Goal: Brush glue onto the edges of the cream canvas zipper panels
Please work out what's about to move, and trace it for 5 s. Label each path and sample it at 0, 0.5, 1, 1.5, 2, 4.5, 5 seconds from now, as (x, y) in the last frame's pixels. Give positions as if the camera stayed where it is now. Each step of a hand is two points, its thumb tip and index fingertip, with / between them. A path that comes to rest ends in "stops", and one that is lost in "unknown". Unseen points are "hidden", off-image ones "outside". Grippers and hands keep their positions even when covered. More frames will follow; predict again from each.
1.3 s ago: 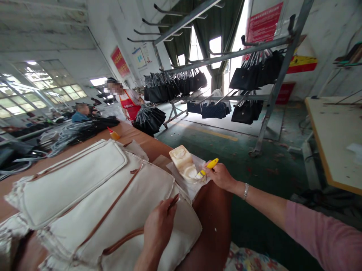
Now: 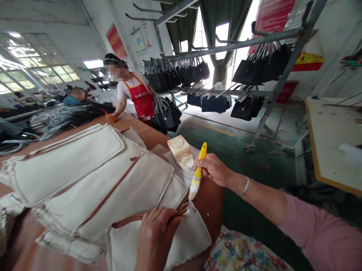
yellow-handled glue brush: (199, 170) (219, 153) (237, 149) (201, 170) (189, 171) hidden hidden
cream canvas zipper panel: (161, 241) (164, 234) (155, 242) (159, 240) (167, 239) hidden hidden
left hand: (182, 217)/(178, 218) (174, 200)/(170, 207) (118, 207)/(130, 235) (167, 193)/(166, 202) (175, 204)/(176, 200) unknown
right hand: (194, 165)/(195, 171) (221, 143)/(220, 148) (240, 142)/(240, 146) (201, 162)/(202, 168) (187, 166)/(193, 174) unknown

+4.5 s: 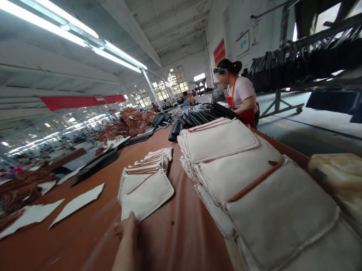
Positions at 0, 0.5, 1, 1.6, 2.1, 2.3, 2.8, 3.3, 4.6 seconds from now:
cream canvas zipper panel: (283, 212) (283, 212) (283, 212) (285, 208) (324, 251) (325, 253) (325, 248) (331, 257) outside

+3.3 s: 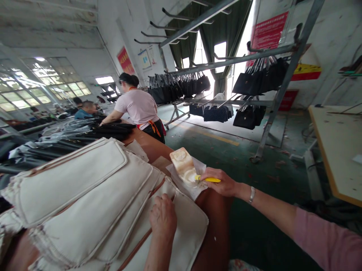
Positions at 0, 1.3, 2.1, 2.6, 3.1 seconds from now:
yellow-handled glue brush: (205, 179) (204, 185) (253, 145) (212, 195) (178, 201)
cream canvas zipper panel: (173, 235) (180, 260) outside outside outside
left hand: (171, 205)/(168, 204) (194, 235)/(197, 228) (104, 207)/(162, 245) (161, 238)/(160, 244) (171, 240)/(172, 232)
right hand: (206, 184)/(201, 184) (203, 178)/(205, 185) (257, 133)/(255, 140) (211, 186)/(213, 192) (176, 193)/(180, 200)

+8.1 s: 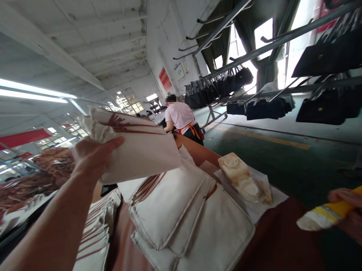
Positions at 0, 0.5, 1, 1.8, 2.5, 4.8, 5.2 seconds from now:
yellow-handled glue brush: hidden outside (304, 183) (286, 202) (284, 225) outside (318, 220)
stack of cream canvas zipper panels: (136, 149) outside outside stops
cream canvas zipper panel: (141, 157) outside outside outside outside outside outside
left hand: (119, 142)/(104, 149) (158, 255)/(146, 249) outside/(227, 251) (238, 249)/(240, 254) (250, 251)/(252, 245) outside outside

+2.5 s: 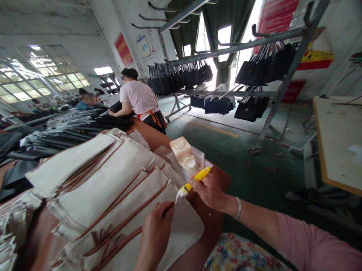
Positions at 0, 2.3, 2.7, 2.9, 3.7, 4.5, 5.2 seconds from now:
yellow-handled glue brush: (193, 182) (227, 169) (211, 174) (209, 174) (202, 186) (194, 198) (192, 192)
cream canvas zipper panel: (161, 239) (150, 255) (152, 255) (153, 266) (157, 269) outside outside
left hand: (173, 208)/(177, 204) (136, 244)/(134, 251) (150, 240)/(151, 232) (149, 252)/(147, 242) (166, 225)/(165, 240) (168, 235)/(171, 235) (176, 246)/(181, 246)
right hand: (192, 179)/(191, 183) (226, 160)/(227, 168) (211, 166)/(212, 172) (208, 166)/(209, 172) (202, 177)/(201, 183) (191, 192)/(192, 198) (187, 191)/(189, 197)

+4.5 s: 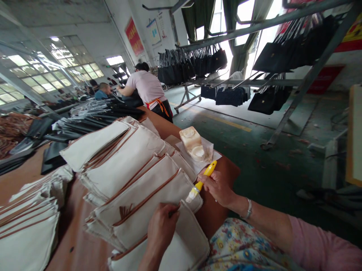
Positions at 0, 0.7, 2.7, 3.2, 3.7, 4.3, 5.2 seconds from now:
yellow-handled glue brush: (201, 181) (200, 176) hidden hidden (204, 159) (227, 159) (212, 155)
cream canvas zipper panel: (170, 245) (174, 250) outside outside (4, 228) hidden hidden
left hand: (176, 211)/(178, 211) (184, 219)/(187, 220) (30, 270)/(25, 259) (37, 257)/(25, 264) (69, 197)/(61, 186) (173, 180)/(170, 177) (176, 188)/(177, 185)

